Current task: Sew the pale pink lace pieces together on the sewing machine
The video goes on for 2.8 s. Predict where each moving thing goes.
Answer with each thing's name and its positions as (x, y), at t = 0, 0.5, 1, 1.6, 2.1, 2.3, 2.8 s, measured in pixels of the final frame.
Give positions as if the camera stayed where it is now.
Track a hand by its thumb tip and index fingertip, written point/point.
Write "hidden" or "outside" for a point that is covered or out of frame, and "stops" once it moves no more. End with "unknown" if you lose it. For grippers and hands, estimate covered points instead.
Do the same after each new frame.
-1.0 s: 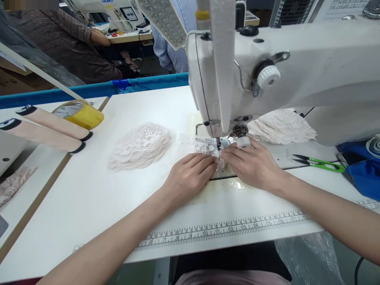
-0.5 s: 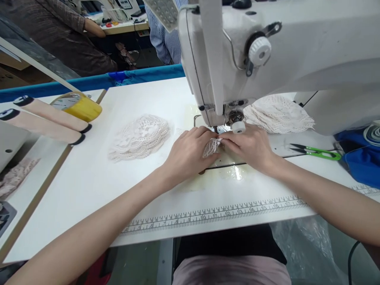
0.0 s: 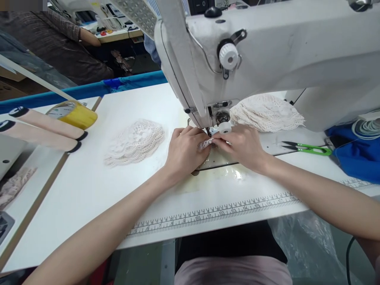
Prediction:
pale pink lace piece: (205, 143) (198, 139) (191, 140) (191, 137) stops
left hand: (211, 143)/(211, 141) (207, 156)/(213, 150) (205, 160)/(212, 150) (205, 153)/(211, 146) (205, 158)/(211, 151) (203, 155)/(210, 148) (204, 154)/(210, 146)
right hand: (214, 137)/(214, 139) (219, 149)/(218, 155) (216, 155)/(214, 155) (213, 153)/(210, 147) (214, 154)/(212, 148) (213, 152)/(212, 145) (212, 151)/(211, 142)

